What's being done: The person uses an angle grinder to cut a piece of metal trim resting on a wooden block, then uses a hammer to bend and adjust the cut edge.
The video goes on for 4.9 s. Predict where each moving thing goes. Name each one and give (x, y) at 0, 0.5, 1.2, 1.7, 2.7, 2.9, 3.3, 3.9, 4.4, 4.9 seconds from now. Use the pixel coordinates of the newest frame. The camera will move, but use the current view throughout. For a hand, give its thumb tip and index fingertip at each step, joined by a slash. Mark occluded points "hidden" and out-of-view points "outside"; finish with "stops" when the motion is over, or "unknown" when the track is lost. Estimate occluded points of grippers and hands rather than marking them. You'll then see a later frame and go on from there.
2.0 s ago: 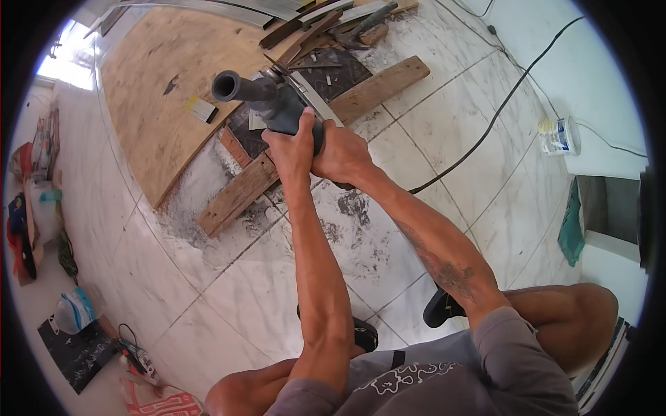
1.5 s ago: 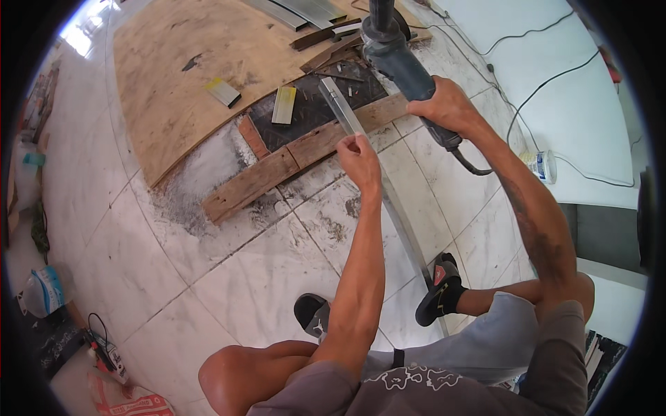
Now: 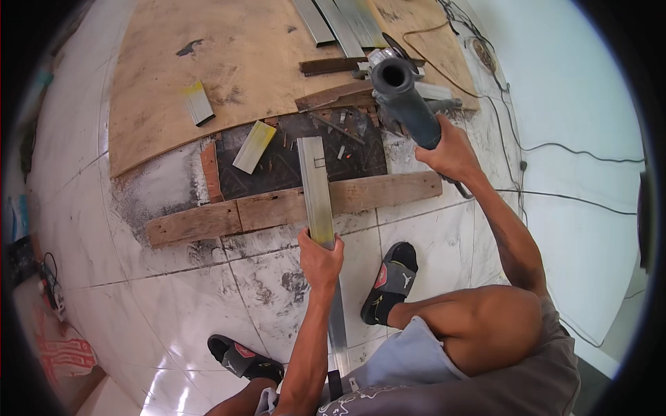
blue-grey angle grinder: (413, 112) (383, 100) (341, 123) (339, 123) (365, 117) (366, 123) (368, 130) (350, 127) (305, 109) (311, 121)
long notched silver metal trim: (326, 260) (320, 260) (282, 262) (275, 263) (277, 262) (279, 259) (282, 264) (338, 254) stops
short brown metal strip: (335, 96) (335, 96) (335, 96) (335, 96) (335, 96) (335, 96) (335, 96) (335, 96) (335, 96) (348, 81)
left hand: (336, 233)/(309, 226) (324, 234)/(297, 229) (259, 237)/(235, 237) (263, 234)/(239, 234) (261, 232)/(238, 234) (262, 232)/(239, 233) (260, 231)/(240, 234) (247, 214)/(224, 215) (417, 81)/(412, 77) (383, 90)/(380, 86)
right hand: (420, 146)/(431, 125) (406, 124)/(412, 91) (374, 132)/(374, 114) (368, 142)/(373, 113) (390, 139)/(399, 109) (389, 144)/(398, 117) (389, 148)/(398, 123) (372, 145)/(383, 123) (366, 144)/(369, 128) (356, 149)/(356, 134)

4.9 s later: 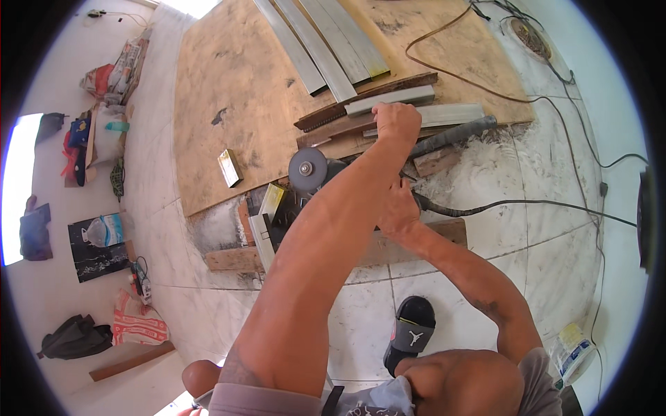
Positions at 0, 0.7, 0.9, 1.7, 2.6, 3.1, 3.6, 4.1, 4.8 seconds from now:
blue-grey angle grinder: (324, 174) (343, 180) (328, 179) (343, 175) (347, 176) (348, 173) (349, 173) (349, 176) (341, 191)
long notched silver metal trim: (263, 246) (263, 246) (263, 246) (287, 294) (291, 302) (287, 300) (283, 301) (290, 295) (298, 300)
short brown metal strip: (349, 126) (411, 107) stops
short wide silver metal offcut: (442, 115) (470, 111) stops
left hand: (401, 122)/(400, 117) (491, 102)/(488, 80) (499, 154)/(503, 118) (307, 295)/(273, 277) (304, 291)/(278, 273) (295, 292)/(282, 271) (288, 286)/(286, 272) (290, 279)/(275, 270) (301, 274)/(279, 269)
right hand: (375, 196)/(375, 179) (365, 202)/(370, 179) (367, 190)/(366, 171) (379, 202)/(380, 166) (385, 196)/(385, 161) (387, 189)/(386, 155) (384, 187)/(383, 154) (390, 196)/(386, 163) (438, 135)/(435, 123)

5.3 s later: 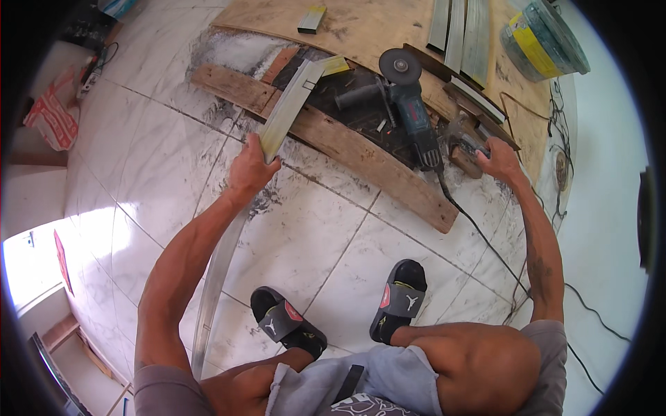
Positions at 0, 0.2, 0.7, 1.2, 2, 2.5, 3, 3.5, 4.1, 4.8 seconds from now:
long notched silver metal trim: (252, 177) (264, 183) (281, 204) (284, 213) (284, 210) (268, 202) (261, 199) (262, 200) stops
claw hammer with dark handle: (480, 152) (515, 161) (425, 166) (369, 151) (377, 151) (365, 129) (341, 128) (335, 127) (340, 123) (346, 133)
left hand: (279, 156)/(257, 139) (289, 161)/(266, 140) (302, 190)/(284, 169) (303, 193)/(286, 172) (304, 197)/(289, 176) (285, 187)/(292, 176) (281, 181)/(282, 175) (282, 182)/(286, 181) (280, 181)/(281, 182) (282, 184)/(282, 184)
right hand: (478, 152)/(488, 148) (509, 156)/(517, 158) (405, 153)/(402, 163) (354, 124)/(357, 137) (360, 124)/(368, 138) (344, 107)/(359, 115) (323, 104)/(334, 112) (318, 109)/(332, 116) (319, 105)/(334, 113) (333, 105)/(343, 117)

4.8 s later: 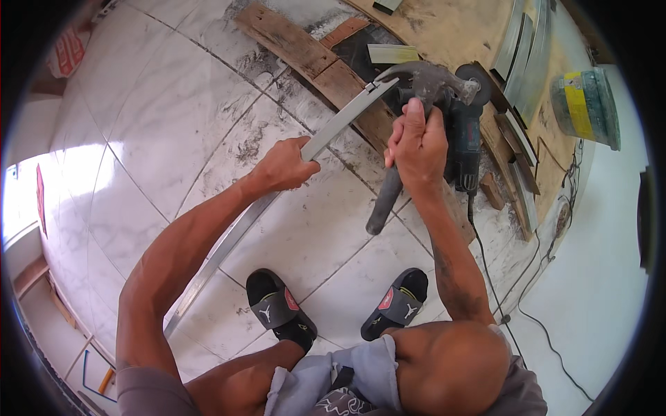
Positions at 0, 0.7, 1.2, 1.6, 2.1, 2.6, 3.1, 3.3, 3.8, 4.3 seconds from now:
long notched silver metal trim: (282, 180) (301, 187) (293, 174) (284, 171) (284, 176) (279, 177) (296, 180) (300, 183) (299, 180) (295, 177)
claw hammer with dark handle: (411, 133) (405, 161) (390, 153) (377, 132) (371, 120) (375, 122) (417, 155) (413, 150) (401, 129) (405, 136)
left hand: (313, 163)/(310, 161) (331, 171)/(315, 149) (311, 165)/(309, 136) (307, 170)/(323, 154) (308, 169)/(328, 156) (307, 169)/(325, 159) (319, 168)/(317, 148) (321, 169)/(313, 144) (322, 163)/(315, 139) (313, 158)/(306, 134)
right hand: (411, 100)/(411, 115) (432, 123)/(416, 128) (426, 120)/(407, 122) (384, 96)/(379, 113) (369, 89)/(378, 105) (370, 92)/(384, 101) (421, 120)/(416, 136) (408, 120)/(415, 132) (391, 94)/(403, 106) (390, 94)/(401, 116)

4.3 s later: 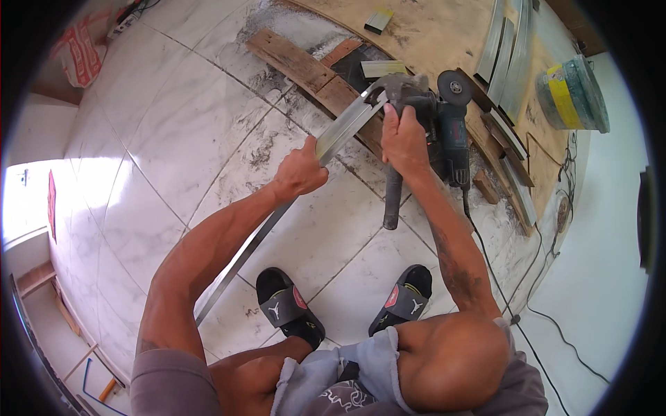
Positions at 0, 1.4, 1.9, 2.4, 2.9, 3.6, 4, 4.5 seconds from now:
long notched silver metal trim: (301, 181) (331, 164) (326, 169) (324, 165) (328, 167) (319, 162) (327, 164) (336, 158)
claw hammer with dark handle: (395, 137) (429, 104) (405, 159) (398, 150) (415, 165) (407, 142) (412, 102) (413, 93)
left hand: (316, 164)/(310, 143) (337, 167)/(321, 143) (337, 164)/(319, 143) (336, 164)/(318, 145) (338, 168)/(321, 147) (334, 157)/(315, 136) (335, 161)/(316, 137) (328, 164)/(320, 136)
right hand: (380, 102)/(392, 121) (399, 69)/(412, 89) (417, 122)/(407, 127) (419, 116)/(408, 120) (418, 122)/(409, 137) (408, 91)/(399, 104) (397, 75)/(397, 78) (398, 73)/(394, 72)

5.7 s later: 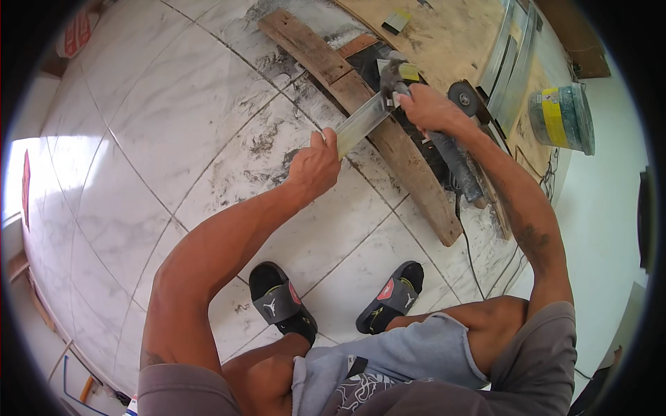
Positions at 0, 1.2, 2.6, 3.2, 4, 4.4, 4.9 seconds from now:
long notched silver metal trim: (328, 154) (272, 198) (272, 198) (288, 186) (301, 162) (312, 147) (316, 154)
claw hammer with dark handle: (425, 120) (488, 145) (450, 199) (461, 214) (492, 205) (450, 161) (401, 141)
left hand: (331, 161)/(322, 132) (225, 289)/(237, 292) (202, 315)/(186, 308) (194, 327)/(183, 311) (313, 175)/(308, 170) (343, 159)/(326, 162) (345, 159)/(330, 166)
right hand: (398, 93)/(417, 105) (468, 118)/(475, 128) (435, 188)/(436, 188) (439, 202)/(445, 192) (491, 211)/(476, 210) (449, 156)/(437, 169) (397, 130)/(389, 144)

